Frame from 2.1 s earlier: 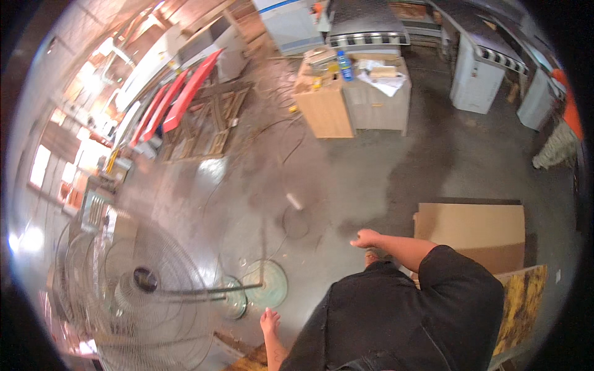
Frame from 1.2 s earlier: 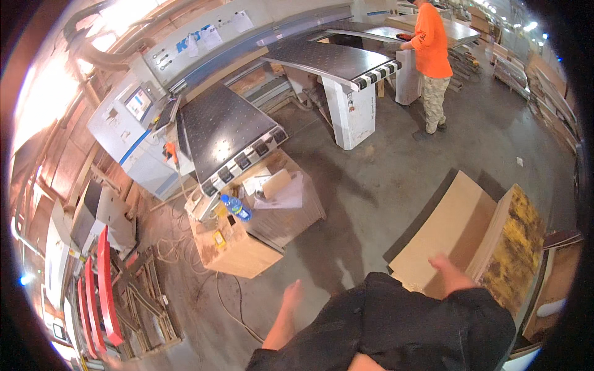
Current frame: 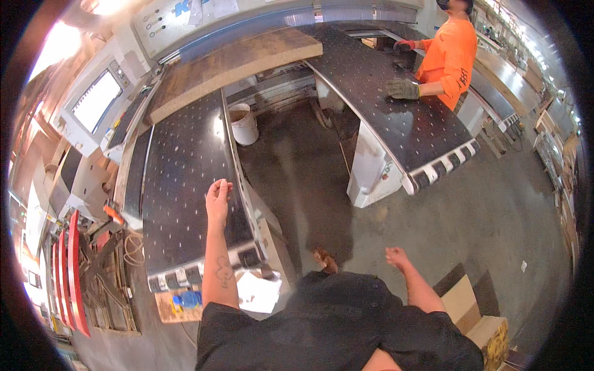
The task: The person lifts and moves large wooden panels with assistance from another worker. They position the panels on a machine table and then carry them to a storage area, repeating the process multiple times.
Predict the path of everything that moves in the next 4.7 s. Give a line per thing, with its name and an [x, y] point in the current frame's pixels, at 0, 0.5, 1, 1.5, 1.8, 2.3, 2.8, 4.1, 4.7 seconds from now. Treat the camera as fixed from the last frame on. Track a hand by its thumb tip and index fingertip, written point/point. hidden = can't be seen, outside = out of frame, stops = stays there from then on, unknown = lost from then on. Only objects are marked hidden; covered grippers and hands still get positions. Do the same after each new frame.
stack of large brown wood-grain panels: [232, 63] [232, 63] [232, 63] [233, 65] [231, 65] [239, 94] [236, 161] [341, 239] [335, 276]
left hand: [223, 182]/[227, 182] [229, 158]/[214, 157] [243, 167]/[216, 160] [246, 165]/[219, 162] [245, 163]/[220, 159] [237, 153]/[206, 153] [165, 246]/[167, 254] [207, 288]/[227, 276] [185, 205]/[181, 185]
right hand: [387, 249]/[388, 252] [355, 205]/[357, 213] [238, 89]/[239, 102] [231, 85]/[235, 90] [234, 85]/[236, 89] [274, 105]/[274, 114] [366, 167]/[356, 174] [247, 322]/[243, 309] [293, 355]/[285, 342]

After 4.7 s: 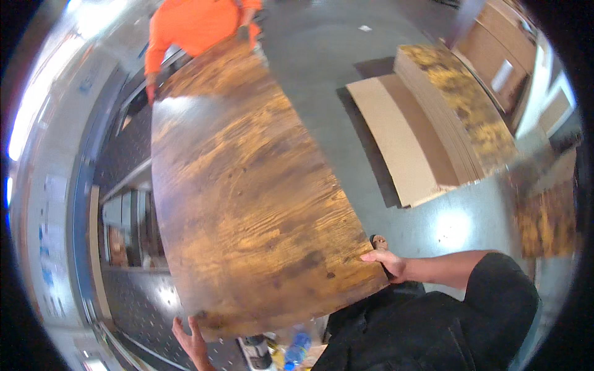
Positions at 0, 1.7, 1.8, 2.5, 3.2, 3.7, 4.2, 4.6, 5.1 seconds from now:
stack of large brown wood-grain panels: [249, 190] [272, 147] [274, 147] [296, 141] [302, 162] [303, 157] [250, 149] [243, 160] [242, 135]
left hand: [190, 322]/[175, 319] [213, 277]/[239, 277] [216, 276]/[241, 276] [230, 274]/[250, 279] [219, 273]/[237, 280] [220, 272]/[238, 278] [213, 289]/[234, 297] [213, 298]/[233, 304] [194, 302]/[210, 314]
right hand: [361, 255]/[349, 263] [431, 269]/[430, 259] [432, 273]/[430, 264] [429, 289]/[473, 264] [467, 259]/[483, 270] [469, 258]/[473, 262] [445, 279]/[440, 280] [431, 292]/[427, 290] [439, 296]/[448, 300]

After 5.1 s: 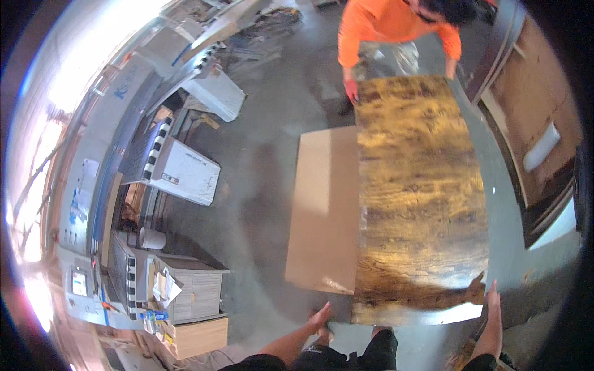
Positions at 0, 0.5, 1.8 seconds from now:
left hand: [326, 303]/[335, 313] [245, 349]/[253, 350] [122, 261]/[126, 263]
right hand: [493, 280]/[490, 288] [387, 315]/[390, 324] [182, 203]/[193, 207]

